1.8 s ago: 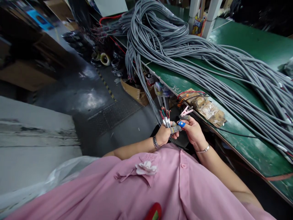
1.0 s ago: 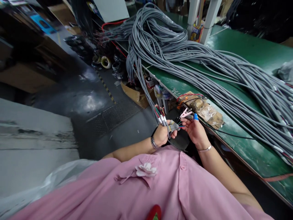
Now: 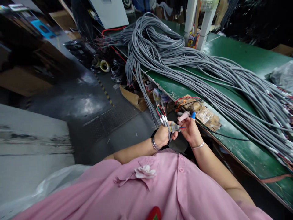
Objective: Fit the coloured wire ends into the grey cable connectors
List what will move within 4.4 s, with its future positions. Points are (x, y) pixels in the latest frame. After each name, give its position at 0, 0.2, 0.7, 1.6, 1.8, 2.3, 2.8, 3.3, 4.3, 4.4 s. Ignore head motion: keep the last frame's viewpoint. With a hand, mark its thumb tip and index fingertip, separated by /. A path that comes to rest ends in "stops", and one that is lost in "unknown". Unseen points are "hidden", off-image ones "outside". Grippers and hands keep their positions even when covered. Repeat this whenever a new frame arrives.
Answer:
right hand: (193, 114)/(182, 118) (194, 114)/(182, 118) (190, 114)/(181, 117) (193, 113)/(183, 116) (189, 114)/(184, 116) (188, 115)/(183, 115) (190, 114)/(183, 117) (187, 114)/(183, 116) (180, 130)/(179, 128) (181, 130)/(179, 128)

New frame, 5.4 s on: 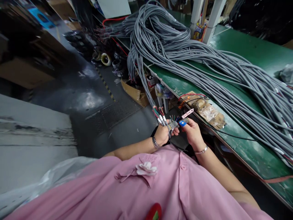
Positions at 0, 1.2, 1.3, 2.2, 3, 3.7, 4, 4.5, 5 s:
bunch of grey cables with coloured wire ends: (162, 120) (161, 119) (163, 118) (169, 118) (165, 116) (164, 119) (163, 118) (165, 117) (162, 118)
left hand: (176, 123)/(176, 127) (175, 122)/(176, 125) (178, 122)/(178, 126) (184, 122)/(182, 128) (179, 120)/(180, 125) (179, 124)/(179, 127) (178, 121)/(179, 125) stops
right hand: (181, 123)/(182, 124) (194, 117)/(188, 120) (197, 114)/(187, 118) (193, 111)/(187, 114) stops

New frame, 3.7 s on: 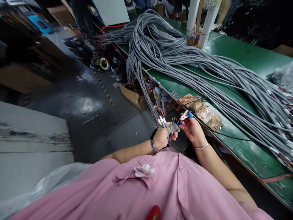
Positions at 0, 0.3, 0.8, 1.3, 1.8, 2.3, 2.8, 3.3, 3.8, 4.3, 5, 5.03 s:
bunch of grey cables with coloured wire ends: (162, 122) (162, 120) (163, 119) (161, 121) (162, 121) (164, 126) (164, 124) (168, 128) (164, 125) stops
left hand: (177, 126)/(177, 129) (176, 123)/(177, 127) (176, 123)/(177, 127) (176, 123)/(176, 126) (177, 122)/(176, 126) (177, 129)/(176, 133) (178, 129)/(176, 134) (181, 134)/(178, 140) (177, 129)/(176, 134) stops
right hand: (191, 113)/(184, 116) (192, 115)/(185, 117) (192, 113)/(184, 115) (191, 114)/(185, 116) (191, 114)/(184, 117) (181, 125)/(181, 126) (181, 128)/(179, 126) (178, 127)/(179, 128) (179, 128)/(178, 127) (178, 126)/(179, 128) stops

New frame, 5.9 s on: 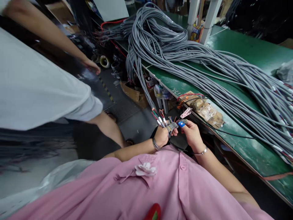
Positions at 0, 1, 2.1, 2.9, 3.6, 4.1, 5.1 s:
bunch of grey cables with coloured wire ends: (162, 122) (162, 122) (167, 117) (166, 117) (164, 117) stops
left hand: (176, 123)/(176, 128) (176, 123)/(175, 128) (181, 123)/(179, 125) (180, 123)/(179, 126) (179, 121)/(178, 123) stops
right hand: (180, 123)/(179, 124) (180, 123)/(180, 126) (192, 110)/(185, 113) (193, 110)/(186, 113) (192, 111)/(185, 114) (196, 112)/(186, 115) (191, 110)/(186, 112)

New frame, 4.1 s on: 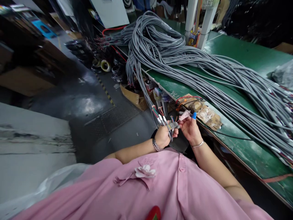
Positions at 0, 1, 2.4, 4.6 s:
bunch of grey cables with coloured wire ends: (162, 120) (161, 120) (162, 124) (171, 140)
left hand: (177, 123)/(176, 126) (175, 121)/(175, 124) (176, 128)/(176, 131) (179, 152)/(181, 141)
right hand: (195, 114)/(184, 117) (189, 112)/(184, 114) (180, 122)/(182, 126) (174, 146)/(173, 140)

